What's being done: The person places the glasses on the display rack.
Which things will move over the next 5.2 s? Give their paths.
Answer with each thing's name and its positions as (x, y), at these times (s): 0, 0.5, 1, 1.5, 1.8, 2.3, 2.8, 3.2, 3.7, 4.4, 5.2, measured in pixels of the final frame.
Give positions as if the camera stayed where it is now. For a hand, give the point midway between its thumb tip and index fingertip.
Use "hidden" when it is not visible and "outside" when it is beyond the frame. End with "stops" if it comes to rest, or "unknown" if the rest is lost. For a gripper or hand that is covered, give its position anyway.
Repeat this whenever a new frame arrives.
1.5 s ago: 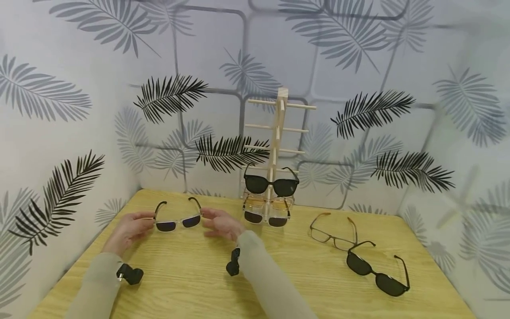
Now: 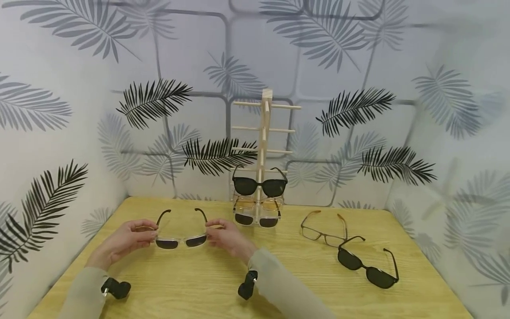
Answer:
clear-framed sunglasses with blue lenses: (182, 240) (183, 240) (186, 234) (193, 224) (195, 221) (205, 216) (221, 209) (234, 204) (247, 198) (256, 182) (262, 170)
left hand: (167, 225) (168, 221) (167, 214) (173, 205) (175, 202) (186, 197) (199, 190) (211, 186) (222, 178) (231, 164) (237, 155)
right hand: (211, 222) (215, 222) (219, 215) (225, 204) (228, 202) (239, 198) (253, 192) (265, 187) (276, 182) (286, 168) (289, 155)

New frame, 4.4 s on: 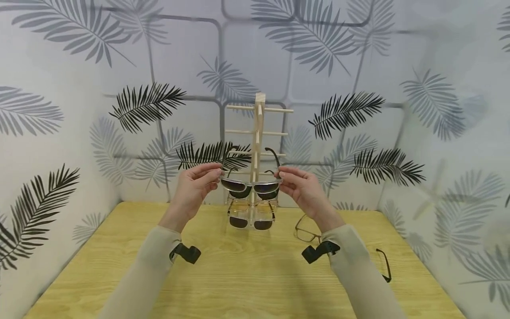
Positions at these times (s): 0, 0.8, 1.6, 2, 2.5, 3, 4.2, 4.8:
clear-framed sunglasses with blue lenses: (250, 184) (256, 172) (256, 165) stops
left hand: (225, 167) (231, 157) (233, 152) (233, 153) (233, 151) (233, 154) (231, 154) (233, 164)
right hand: (279, 170) (283, 158) (283, 152) (283, 153) (282, 152) (281, 155) (285, 159) (295, 175)

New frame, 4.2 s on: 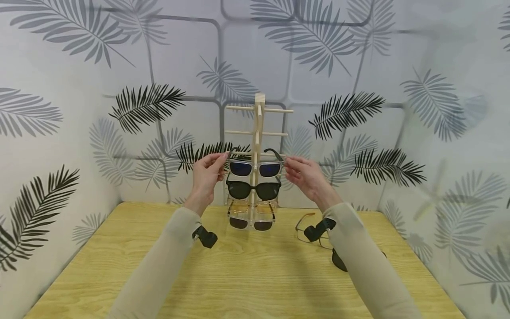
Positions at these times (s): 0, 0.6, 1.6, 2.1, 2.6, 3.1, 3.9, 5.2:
left hand: (230, 155) (233, 165) (259, 201) (286, 225) (300, 229) (313, 236) (326, 239) (323, 238)
right hand: (285, 159) (295, 176) (312, 213) (329, 225) (347, 236) (369, 244) (377, 263) (375, 259)

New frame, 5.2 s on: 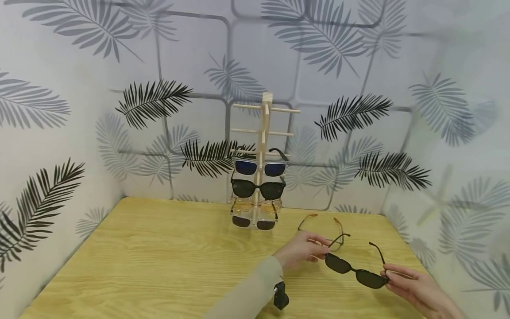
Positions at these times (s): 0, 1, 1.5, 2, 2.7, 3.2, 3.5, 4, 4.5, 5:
black sunglasses: (354, 269) (330, 250) (327, 239) (321, 229) (314, 212) (306, 205) (297, 201) (284, 192) (280, 182) (266, 166)
left hand: (326, 239) (308, 221) (305, 212) (297, 203) (288, 189) (280, 181) (272, 178) (259, 170) (252, 163) (243, 150)
right hand: (378, 262) (354, 243) (352, 232) (350, 222) (343, 204) (336, 196) (329, 193) (316, 181) (312, 171) (300, 157)

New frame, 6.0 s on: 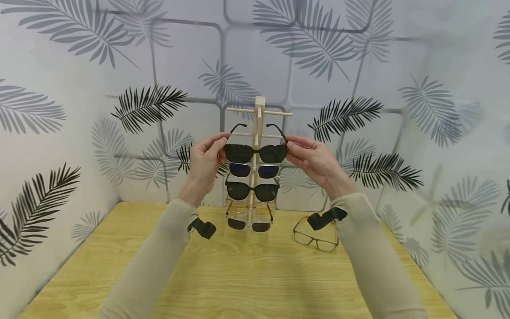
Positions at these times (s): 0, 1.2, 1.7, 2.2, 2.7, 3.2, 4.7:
left hand: (232, 138) (233, 132) (233, 133) (230, 134) (234, 148) (254, 177) (294, 221)
right hand: (286, 142) (282, 135) (284, 135) (290, 137) (290, 154) (285, 185) (321, 225)

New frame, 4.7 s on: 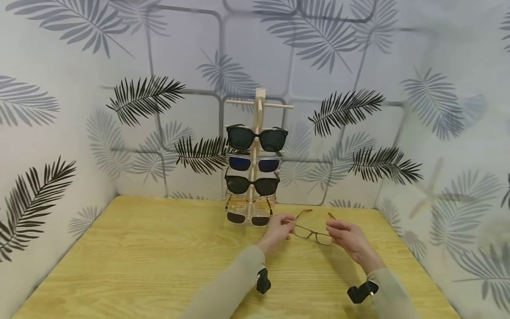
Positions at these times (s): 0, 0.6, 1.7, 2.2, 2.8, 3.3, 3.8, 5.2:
thin-framed eyeglasses with orange tips: (313, 233) (313, 233) (323, 240) (326, 232) (335, 218) (336, 208) (331, 196) (307, 158)
left hand: (294, 215) (291, 217) (299, 223) (303, 214) (308, 199) (307, 188) (302, 176) (273, 137)
right hand: (320, 219) (329, 226) (332, 225) (342, 217) (351, 204) (355, 194) (353, 183) (332, 147)

